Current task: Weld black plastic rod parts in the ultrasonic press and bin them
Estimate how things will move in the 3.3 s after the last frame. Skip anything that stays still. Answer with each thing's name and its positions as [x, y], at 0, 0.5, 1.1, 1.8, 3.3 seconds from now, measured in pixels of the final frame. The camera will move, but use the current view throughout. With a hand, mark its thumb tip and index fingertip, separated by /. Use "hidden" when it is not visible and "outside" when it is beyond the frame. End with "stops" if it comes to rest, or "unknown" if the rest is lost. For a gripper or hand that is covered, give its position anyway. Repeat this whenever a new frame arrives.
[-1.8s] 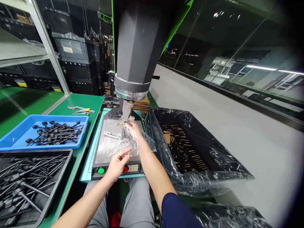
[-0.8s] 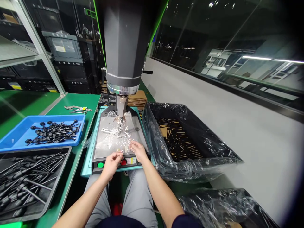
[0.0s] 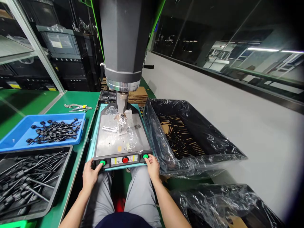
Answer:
clear plastic film sheet: [121, 127] [121, 127] [121, 127] [120, 133] [116, 133]
left hand: [102, 162]/[94, 157] [101, 164]/[94, 159] [121, 157]/[120, 155] [112, 145]/[112, 140] [116, 168]/[119, 165]
right hand: [145, 157]/[147, 155] [145, 159]/[148, 156] [136, 159]/[139, 155] [131, 157]/[131, 151] [114, 175]/[118, 162]

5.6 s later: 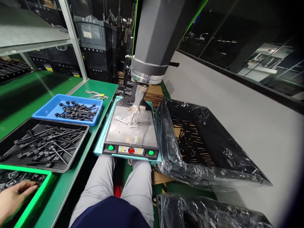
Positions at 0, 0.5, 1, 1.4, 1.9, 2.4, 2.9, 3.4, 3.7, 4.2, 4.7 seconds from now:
black plastic rod part: hidden hidden outside [140, 159] [135, 157] [135, 158] [136, 157] [134, 157] [141, 166] [134, 173] [130, 130]
small black plastic cap: hidden hidden hidden [128, 154] [127, 152] [128, 152] [129, 148] [131, 145] hidden hidden hidden

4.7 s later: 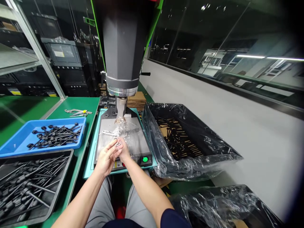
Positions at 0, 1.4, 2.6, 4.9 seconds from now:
black plastic rod part: [119, 143] [124, 123] hidden hidden
left hand: [116, 146]/[117, 140] [115, 148]/[115, 143] [99, 166]/[91, 162] unknown
right hand: [114, 142]/[114, 139] [123, 123]/[125, 118] [147, 161]/[152, 154] outside

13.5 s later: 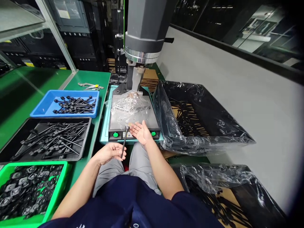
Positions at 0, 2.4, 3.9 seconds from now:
black plastic rod part: hidden [180, 115] [137, 136]
right hand: [142, 120]/[136, 123] [179, 119]/[179, 118] [143, 144]/[137, 141]

